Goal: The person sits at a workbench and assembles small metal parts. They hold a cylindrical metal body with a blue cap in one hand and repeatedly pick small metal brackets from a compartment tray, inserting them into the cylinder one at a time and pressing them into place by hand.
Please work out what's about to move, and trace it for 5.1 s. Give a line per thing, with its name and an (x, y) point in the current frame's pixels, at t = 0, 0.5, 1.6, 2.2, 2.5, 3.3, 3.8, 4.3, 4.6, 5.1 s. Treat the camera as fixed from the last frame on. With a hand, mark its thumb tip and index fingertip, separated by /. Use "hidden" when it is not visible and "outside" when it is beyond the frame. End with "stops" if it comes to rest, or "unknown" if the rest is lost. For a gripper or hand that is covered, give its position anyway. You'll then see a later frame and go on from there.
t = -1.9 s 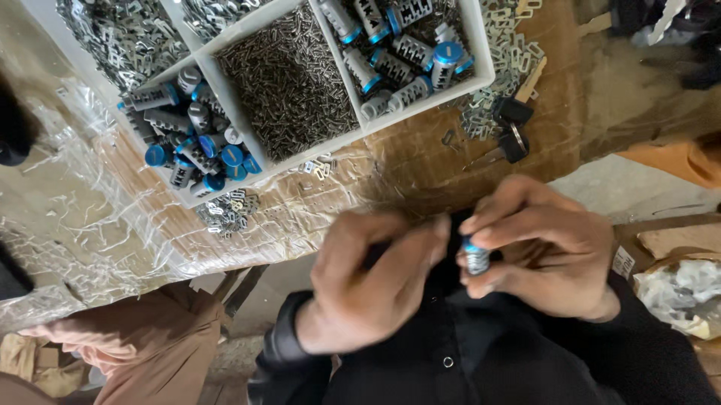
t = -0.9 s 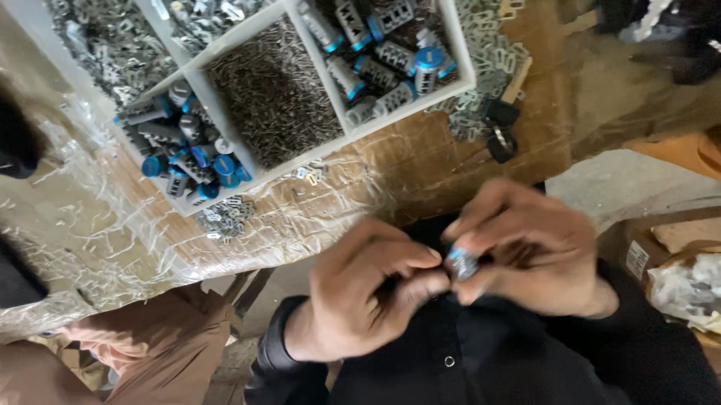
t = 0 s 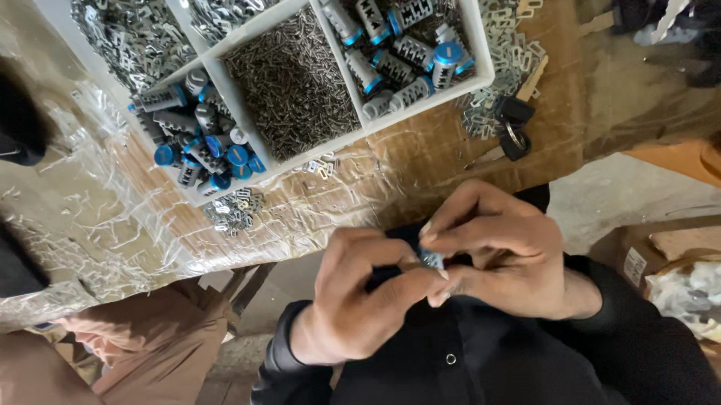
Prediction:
blue-capped lock cylinder: (431, 260) (550, 234) hidden hidden hidden hidden hidden hidden hidden hidden
blue-capped lock cylinder: (410, 13) (410, 13) (410, 13) outside (288, 23) (326, 73) (309, 81) (333, 63) (332, 79) (331, 72)
left hand: (429, 290)/(426, 279) (488, 234)/(479, 208) (376, 378)/(395, 369) (302, 60)/(287, 50) (295, 72)/(281, 61) (303, 98)/(274, 82) (308, 100)/(278, 87) (300, 88)/(281, 69) (300, 103)/(281, 88) (303, 90)/(281, 73)
right hand: (444, 290)/(434, 250) (566, 259)/(557, 221) (418, 338)/(379, 277) (408, 13)/outside (295, 29)/(276, 6) (339, 90)/(327, 28) (316, 90)/(302, 63) (357, 82)/(346, 29) (350, 94)/(341, 48) (350, 91)/(337, 31)

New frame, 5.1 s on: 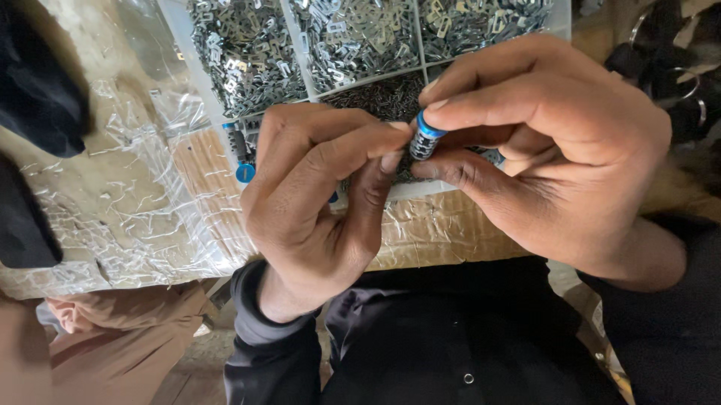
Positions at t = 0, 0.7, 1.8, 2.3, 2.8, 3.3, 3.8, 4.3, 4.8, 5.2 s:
blue-capped lock cylinder: (426, 137) (412, 153) (423, 147) (427, 120) (424, 126) (417, 140) (423, 130) (412, 132) (429, 130) (423, 142)
left hand: (398, 147)/(389, 134) (404, 156)/(389, 149) (393, 167)/(370, 159) (394, 129)/(392, 113) (397, 141)/(388, 134) (414, 149)/(393, 135) (394, 151)/(385, 138) (407, 138)/(385, 120) (396, 148)/(371, 136) (383, 160)/(344, 161)
right hand: (435, 154)/(442, 107) (428, 149)/(424, 134) (430, 162)/(427, 133) (432, 133)/(440, 92) (437, 144)/(448, 100) (433, 154)/(434, 125) (437, 149)/(445, 101) (429, 140)/(416, 110) (439, 145)/(451, 97) (435, 152)/(443, 109)

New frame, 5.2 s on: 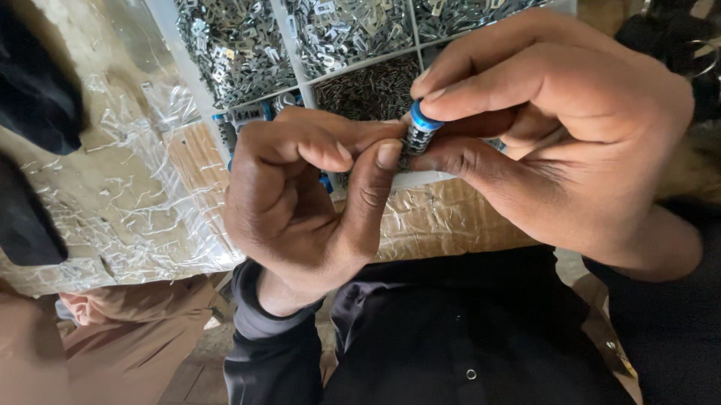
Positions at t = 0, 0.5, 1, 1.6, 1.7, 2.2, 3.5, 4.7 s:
blue-capped lock cylinder: (420, 127) (425, 129) (433, 93) (424, 137) (417, 136) (424, 113) (429, 133) (424, 132)
left hand: (379, 148)/(336, 149) (382, 159)/(350, 155) (398, 125)/(380, 106) (392, 151)/(355, 141) (400, 143)/(362, 131) (386, 127)/(354, 112) (388, 152)/(335, 139) (385, 147)/(354, 134)
right hand: (433, 138)/(439, 91) (435, 133)/(454, 100) (422, 101)/(438, 49) (426, 150)/(438, 118) (424, 146)/(434, 111) (434, 134)/(453, 80) (417, 150)/(443, 100) (430, 147)/(441, 105)

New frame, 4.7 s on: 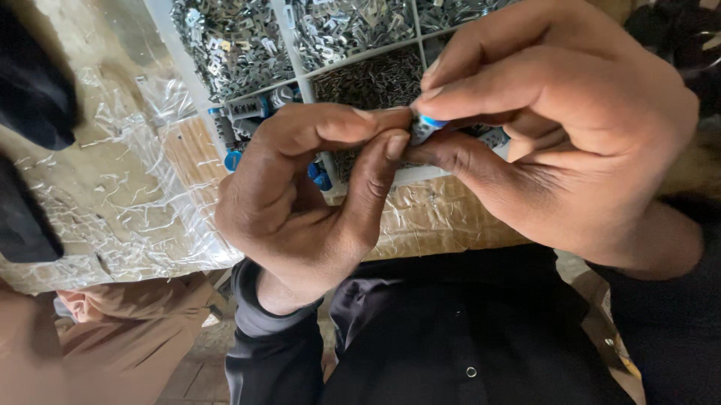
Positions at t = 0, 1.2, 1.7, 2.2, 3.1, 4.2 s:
blue-capped lock cylinder: (426, 126) (534, 220) (549, 279) (512, 272) outside (537, 293)
black-headed keys on a ring: hidden hidden hidden hidden (692, 172) (598, 181)
left hand: (386, 142)/(354, 128) (418, 132)/(416, 127) (636, 54)/(644, 38) outside (579, 214)/(622, 183) (483, 233)/(462, 177)
right hand: (432, 142)/(443, 98) (479, 215)/(512, 151) (541, 284)/(553, 263) (510, 284)/(520, 264) (714, 248)/outside (530, 312)/(548, 287)

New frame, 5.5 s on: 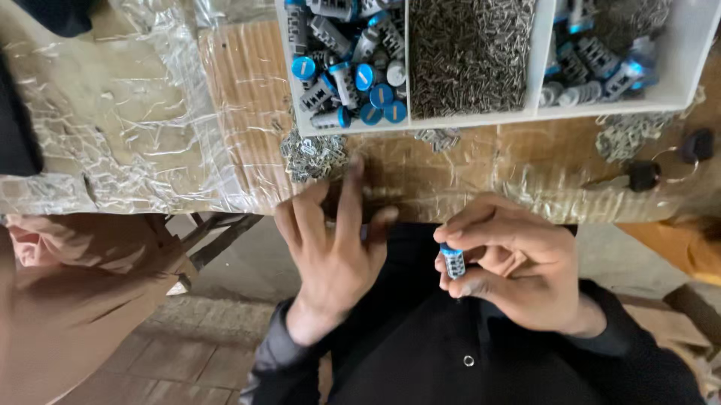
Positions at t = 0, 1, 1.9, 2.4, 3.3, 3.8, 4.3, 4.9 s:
blue-capped lock cylinder: (453, 261) (467, 251) (469, 270) (520, 258) (488, 247) (491, 257) (565, 265) (579, 281)
left hand: (388, 213)/(346, 166) (365, 229)/(356, 228) (376, 225)/(369, 189) (407, 227)/(408, 217) (474, 254)/(475, 249) (478, 257)/(493, 253) (495, 210)/(537, 176) (508, 221)/(526, 183)
right hand: (459, 284)/(456, 240) (466, 271)/(469, 226) (476, 296)/(476, 257) (520, 283)/(531, 235) (488, 261)/(495, 227) (503, 277)/(501, 241) (563, 285)/(576, 247) (566, 304)/(587, 265)

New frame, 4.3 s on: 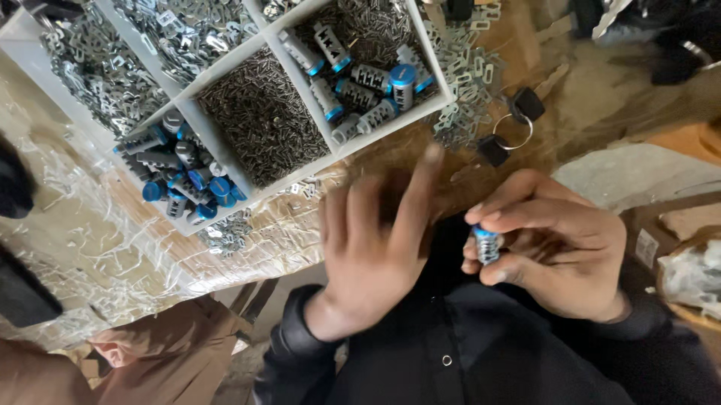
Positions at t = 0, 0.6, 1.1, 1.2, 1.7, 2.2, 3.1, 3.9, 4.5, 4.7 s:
blue-capped lock cylinder: (487, 244) (507, 255) (458, 249) (439, 253) (414, 304) (413, 288) (441, 274) (450, 246) (442, 252) (440, 252)
white earbud: hidden hidden hidden hidden hidden hidden hidden (90, 269) (111, 271) (115, 268)
left hand: (413, 211)/(419, 175) (423, 219)/(408, 186) (396, 254)/(392, 252) (381, 270)/(386, 263) (410, 314)/(403, 272) (301, 294)/(263, 296) (307, 331)/(274, 303) (109, 272)/(93, 277) (133, 275)/(113, 279) (145, 280)/(118, 276)
right hand: (492, 264)/(489, 224) (505, 281)/(507, 237) (463, 269)/(461, 225) (446, 275)/(443, 233) (428, 324)/(406, 298) (426, 306)/(410, 272) (449, 294)/(437, 255) (453, 268)/(449, 233) (444, 273)/(440, 236) (445, 272)/(438, 234)

